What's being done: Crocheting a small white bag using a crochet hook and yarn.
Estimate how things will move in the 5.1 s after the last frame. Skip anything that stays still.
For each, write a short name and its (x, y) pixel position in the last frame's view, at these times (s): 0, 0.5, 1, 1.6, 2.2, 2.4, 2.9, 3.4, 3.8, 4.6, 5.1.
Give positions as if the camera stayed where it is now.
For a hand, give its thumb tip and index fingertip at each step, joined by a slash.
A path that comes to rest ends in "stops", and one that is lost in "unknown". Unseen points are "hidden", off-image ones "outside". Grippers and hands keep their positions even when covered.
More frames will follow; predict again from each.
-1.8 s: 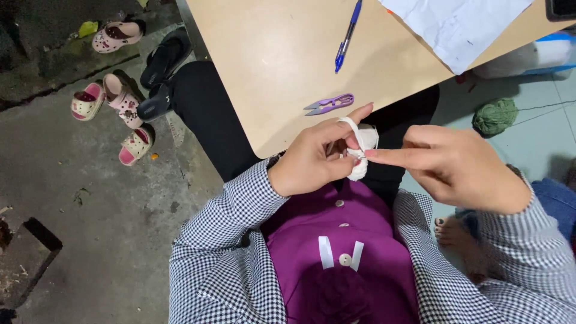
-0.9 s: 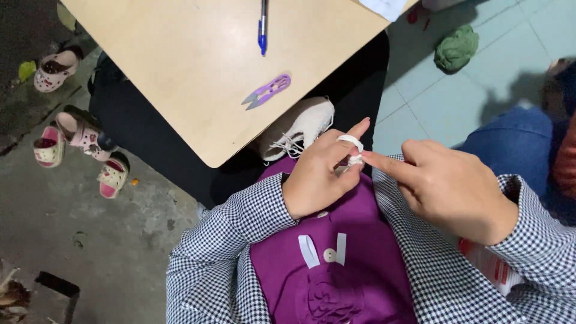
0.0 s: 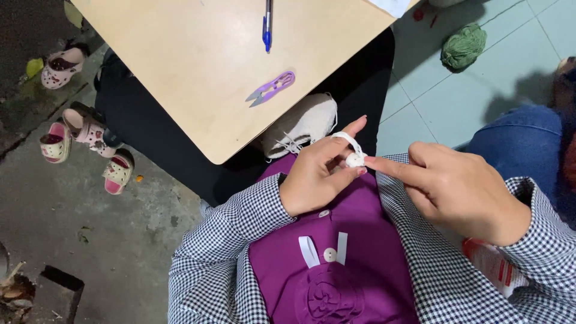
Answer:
small white crocheted bag with yarn: (313, 126) (312, 122) (312, 119) (321, 130) (311, 124) (320, 130) (333, 138) (322, 148) (319, 150) (316, 156) (317, 156)
metal crochet hook with pink handle: (371, 161) hidden hidden (365, 147) (363, 153) (355, 152) (356, 146) (341, 154) (337, 158) (346, 153) (354, 151)
left hand: (360, 169)/(347, 171) (354, 157)/(361, 127) (354, 150)/(347, 154) (355, 149)/(344, 132) (346, 150)/(320, 113) (345, 144)/(307, 95) (339, 145)/(311, 78) (324, 137)/(315, 89) (311, 125)/(309, 89) (331, 121)/(337, 91) (334, 118)/(341, 93)
right hand: (415, 180)/(370, 160) (407, 176)/(365, 151) (394, 166)/(362, 144) (372, 158)/(359, 142) (365, 155)/(355, 137) (357, 153)/(354, 135) (356, 152)/(355, 134) (348, 165)/(338, 149) (345, 160)/(330, 143) (371, 157)/(347, 152) (370, 157)/(349, 148)

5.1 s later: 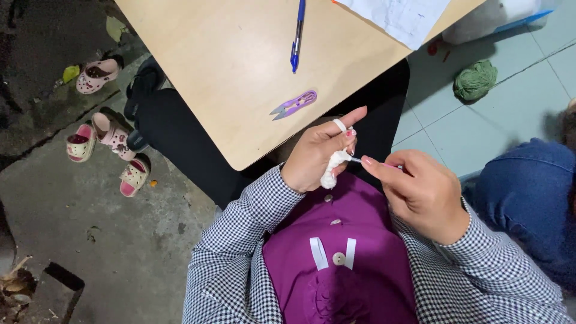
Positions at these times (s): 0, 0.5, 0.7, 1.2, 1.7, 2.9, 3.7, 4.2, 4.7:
small white crocheted bag with yarn: (334, 167) (336, 170) (339, 171) (359, 154) (372, 171) (363, 167) (374, 167) (381, 168) (377, 171)
metal crochet hook with pink handle: (371, 163) (369, 177) (370, 174) (387, 161) (403, 146) (401, 125) (413, 150) (412, 139) (400, 139)
left hand: (353, 132)/(361, 111) (360, 137)/(377, 132) (364, 136)/(385, 134) (362, 123)/(388, 132) (383, 150)/(393, 85) (370, 135)/(385, 114) (376, 146)/(375, 89) (364, 140)/(352, 111) (381, 151)/(341, 69)
right hand: (386, 170)/(366, 160) (381, 177)/(366, 171) (377, 181)/(370, 164) (394, 172)/(384, 155) (418, 155)/(409, 142) (407, 129)/(404, 118) (429, 158)/(415, 147) (429, 149)/(418, 139) (404, 150)/(400, 130)

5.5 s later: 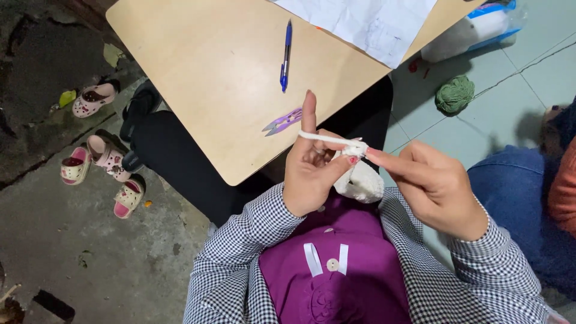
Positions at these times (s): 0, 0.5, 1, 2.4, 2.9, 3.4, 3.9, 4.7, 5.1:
small white crocheted bag with yarn: (360, 178) (362, 178) (359, 179) (357, 184) (353, 187) (350, 185) (338, 174) (352, 177) (348, 179)
metal crochet hook with pink handle: (369, 157) hidden hidden (383, 180) (361, 176) (361, 176) (363, 187) (361, 180) (352, 181)
left hand: (354, 157)/(309, 97) (342, 162)/(314, 136) (345, 160)/(325, 131) (356, 169)/(354, 149) (343, 171)/(344, 146) (339, 169)/(333, 117) (304, 160)/(292, 157) (357, 196)/(363, 156) (345, 174)/(349, 159)
right hand: (400, 170)/(372, 153) (394, 178)/(370, 159) (381, 173)/(363, 154) (378, 180)/(363, 178) (370, 177)/(355, 172) (364, 182)/(352, 164) (370, 192)/(357, 181) (382, 188)/(362, 177) (359, 185)/(347, 173)

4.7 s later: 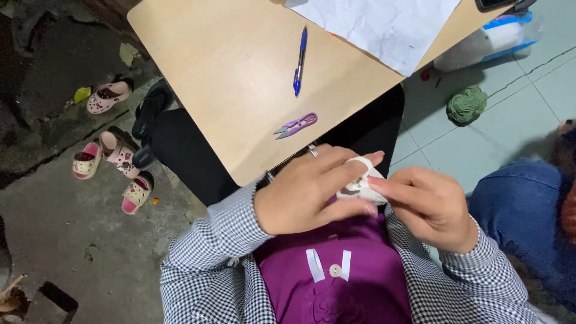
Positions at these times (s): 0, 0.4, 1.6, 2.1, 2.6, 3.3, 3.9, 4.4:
small white crocheted bag with yarn: (363, 183) (359, 184) (358, 186) (361, 189) (363, 189) (362, 189) (365, 189) (367, 194)
metal crochet hook with pink handle: (371, 185) (362, 186) (367, 177) (375, 179) (385, 175) (386, 175) (394, 174) (392, 179)
left hand: (368, 201)/(376, 162) (356, 179)/(361, 164) (350, 173)/(347, 157) (353, 173)/(349, 156) (349, 171)/(363, 147) (352, 171)/(369, 151) (355, 167)/(363, 161) (361, 176)/(374, 163)
right hand: (392, 194)/(373, 183) (369, 191)/(357, 178) (367, 179)/(363, 170) (371, 182)/(367, 172) (388, 178)/(386, 168) (392, 182)/(389, 168) (402, 183)/(393, 170) (400, 186)/(387, 162)

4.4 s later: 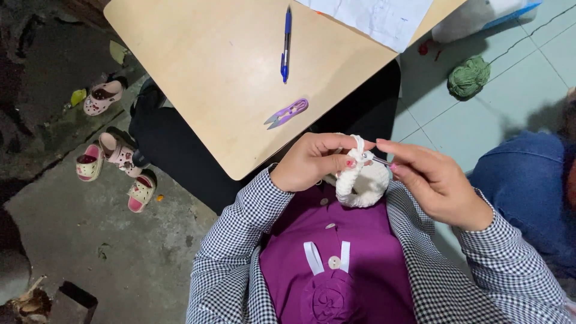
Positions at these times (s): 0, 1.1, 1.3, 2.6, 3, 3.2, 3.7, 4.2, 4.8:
small white crocheted bag with yarn: (362, 180) (363, 182) (364, 182) (362, 180) (361, 182) (360, 183) (362, 181) (369, 161) (348, 160)
metal crochet hook with pink handle: (387, 163) (376, 163) (377, 163) (373, 170) (372, 165) (374, 160) (384, 172) (409, 140) (405, 124)
left hand: (354, 162)/(367, 147) (361, 159)/(370, 158) (364, 161)/(368, 165) (361, 170)/(359, 172) (363, 168)/(362, 170) (368, 176)/(361, 157) (370, 179)/(369, 159) (380, 146)/(387, 115) (375, 134)/(391, 79)
right hand: (396, 169)/(381, 145) (411, 176)/(373, 160) (412, 177)/(376, 158) (408, 185)/(373, 168) (403, 180)/(372, 165) (391, 173)/(371, 158) (386, 177)/(372, 154) (413, 148)/(410, 130) (408, 132)/(407, 119)

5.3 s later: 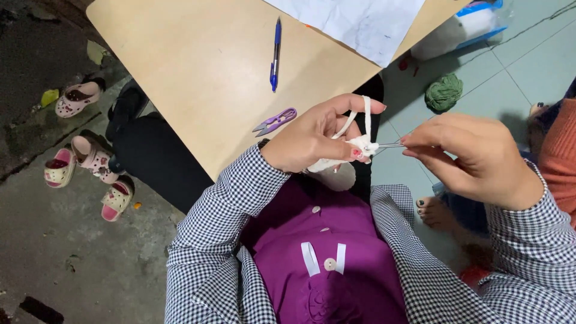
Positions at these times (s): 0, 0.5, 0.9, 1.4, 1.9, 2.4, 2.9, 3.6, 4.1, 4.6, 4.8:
small white crocheted bag with yarn: (340, 167) (337, 168) (339, 170) (348, 173) (341, 170) (334, 166) (349, 163) (324, 168) (332, 167) (338, 153) (341, 156)
metal crochet hook with pink handle: (400, 145) (399, 147) (403, 156) (401, 154) (382, 118) (409, 112) (400, 137) (358, 151) (358, 145) (368, 129) (368, 134)
left hand: (362, 153)/(383, 110) (358, 155)/(381, 115) (361, 161)/(385, 128) (378, 157)/(388, 137) (361, 140)/(360, 127) (366, 157)/(365, 154) (360, 162)/(364, 136) (279, 107)/(287, 123) (315, 153)/(321, 118) (358, 146)/(356, 112) (353, 134)/(358, 108)
right hand: (410, 154)/(405, 144) (420, 147)/(410, 144) (421, 158)/(414, 157) (402, 160)/(390, 143) (386, 124)/(378, 128) (381, 119)/(392, 141) (352, 156)/(365, 130) (341, 162)/(338, 150) (355, 162)/(340, 141) (372, 137)/(357, 119) (370, 138)/(362, 116)

